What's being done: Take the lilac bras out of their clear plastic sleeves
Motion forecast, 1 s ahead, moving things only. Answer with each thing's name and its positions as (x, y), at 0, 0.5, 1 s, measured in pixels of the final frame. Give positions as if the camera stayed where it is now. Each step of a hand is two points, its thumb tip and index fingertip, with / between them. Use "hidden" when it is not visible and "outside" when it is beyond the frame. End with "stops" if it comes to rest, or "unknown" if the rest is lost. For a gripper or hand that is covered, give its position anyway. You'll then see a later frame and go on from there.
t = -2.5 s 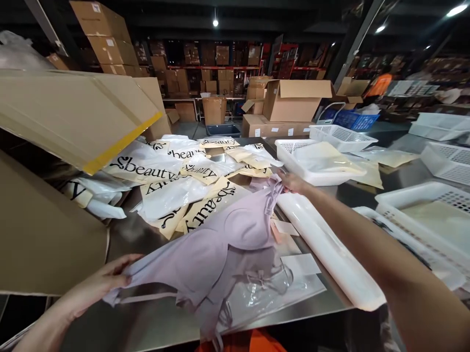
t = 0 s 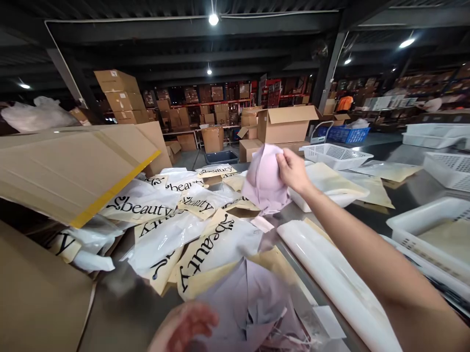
pale lilac bra with hang tag: (266, 181) (202, 216) (195, 226)
right hand: (278, 154)/(278, 161) (212, 205)/(217, 167) (221, 162)/(221, 147)

